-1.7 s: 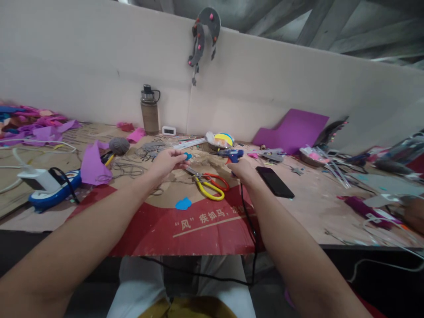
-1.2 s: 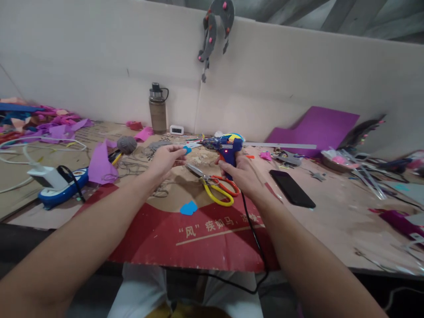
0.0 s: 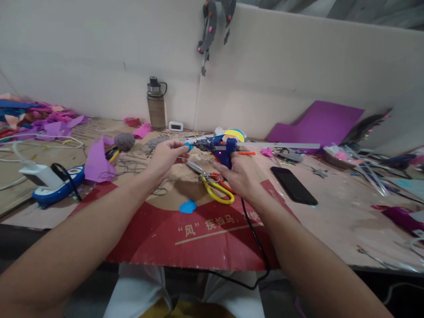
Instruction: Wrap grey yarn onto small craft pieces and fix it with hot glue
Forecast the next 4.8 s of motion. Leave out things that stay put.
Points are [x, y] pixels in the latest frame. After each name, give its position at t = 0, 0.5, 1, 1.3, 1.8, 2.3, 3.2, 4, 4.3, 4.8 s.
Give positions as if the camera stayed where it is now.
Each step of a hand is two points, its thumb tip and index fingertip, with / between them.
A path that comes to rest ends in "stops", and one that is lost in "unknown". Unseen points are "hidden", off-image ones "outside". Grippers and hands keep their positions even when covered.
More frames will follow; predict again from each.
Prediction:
blue hot glue gun: [221, 147] [221, 146] [221, 147] [222, 147] [224, 145] [234, 152] [247, 166] stops
small blue felt piece: [189, 147] [189, 146] [189, 147] [189, 147] [189, 146] [189, 146] [190, 148] [199, 156] [201, 159] [202, 159]
left hand: [191, 147]/[187, 147] [192, 147]/[187, 147] [192, 147]/[186, 147] [192, 147]/[187, 147] [192, 147]/[186, 146] [191, 147]/[185, 146] [191, 149]/[188, 146] [201, 157]/[198, 156] [204, 159]/[202, 160] [206, 160]/[203, 159]
right hand: [213, 161]/[214, 158] [213, 161]/[215, 159] [213, 161]/[215, 159] [214, 161]/[216, 157] [215, 160]/[216, 156] [233, 162]/[235, 164] [208, 170]/[206, 171] [209, 155]/[211, 158] [207, 156]/[209, 158] [207, 158]/[208, 159]

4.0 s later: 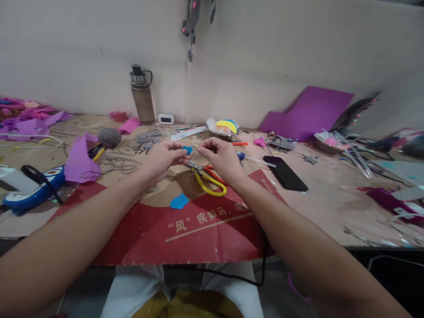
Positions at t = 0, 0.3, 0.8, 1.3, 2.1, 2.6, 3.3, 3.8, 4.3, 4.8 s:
small blue felt piece: [187, 150] [190, 153] [191, 153] [191, 154] [193, 154] [193, 155] [192, 156] [192, 156] [193, 154] [192, 158]
left hand: [190, 151]/[187, 150] [193, 152]/[191, 153] [194, 154]/[193, 153] [195, 150]/[192, 153] [197, 152]/[193, 154] [197, 153]/[193, 155] [194, 155]/[193, 156] [196, 155]/[192, 156] [196, 154]/[196, 154] [195, 156]/[193, 158]

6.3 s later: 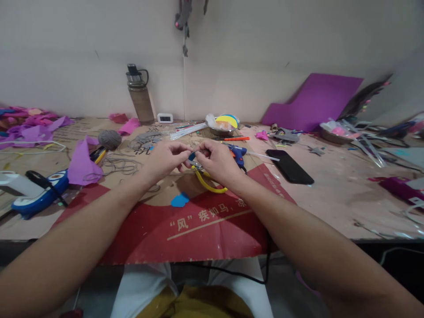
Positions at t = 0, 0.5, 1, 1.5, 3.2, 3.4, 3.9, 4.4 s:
blue hot glue gun: [238, 152] [238, 152] [238, 152] [238, 152] [233, 150] [236, 137] [212, 128] [208, 132]
small blue felt piece: [192, 156] [187, 153] [186, 150] [144, 118] [173, 138] [169, 135] [172, 135] [175, 136]
grey yarn strand: [153, 190] [154, 190] [153, 189] [144, 178] [166, 185] stops
left hand: [193, 154]/[195, 155] [188, 150]/[188, 151] [187, 146]/[185, 147] [141, 114]/[140, 115] [172, 135]/[172, 135] [169, 132]/[169, 134] [171, 130]/[171, 134] [173, 132]/[173, 134]
right hand: [198, 153]/[196, 156] [195, 152]/[194, 153] [194, 151]/[195, 156] [194, 149]/[194, 153] [231, 156]/[233, 158] [231, 147]/[232, 146] [206, 147]/[207, 141] [204, 151]/[202, 141]

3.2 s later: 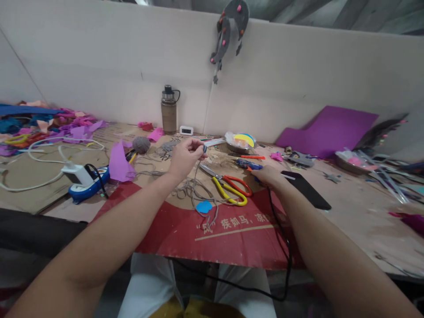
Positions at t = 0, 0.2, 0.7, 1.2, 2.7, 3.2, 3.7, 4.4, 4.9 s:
blue hot glue gun: [251, 165] [256, 154] [242, 145] [239, 147] [241, 147] [241, 147] [246, 146] [250, 166] [262, 167]
small blue felt piece: [204, 148] [201, 146] [204, 146] [206, 147] [207, 145] [206, 145] [206, 147] [193, 152] [207, 149]
right hand: [250, 171]/[251, 173] [251, 163]/[252, 162] [236, 160]/[235, 154] [233, 163]/[231, 154] [233, 162]/[232, 146] [233, 162]/[232, 147] [236, 160]/[235, 152] [250, 160]/[254, 164] [207, 153]/[214, 150]

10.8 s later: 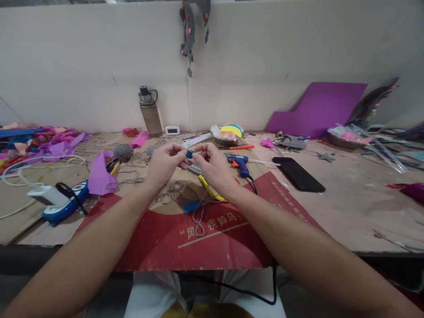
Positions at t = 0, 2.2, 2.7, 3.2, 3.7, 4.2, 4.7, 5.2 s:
blue hot glue gun: [240, 162] hidden [214, 146] [209, 147] stops
small blue felt piece: [189, 155] [177, 151] [177, 148] [176, 143] stops
grey yarn strand: [179, 192] [172, 193] stops
left hand: [189, 150]/[187, 152] [177, 148]/[175, 151] [175, 145]/[174, 150] [174, 142]/[172, 145] stops

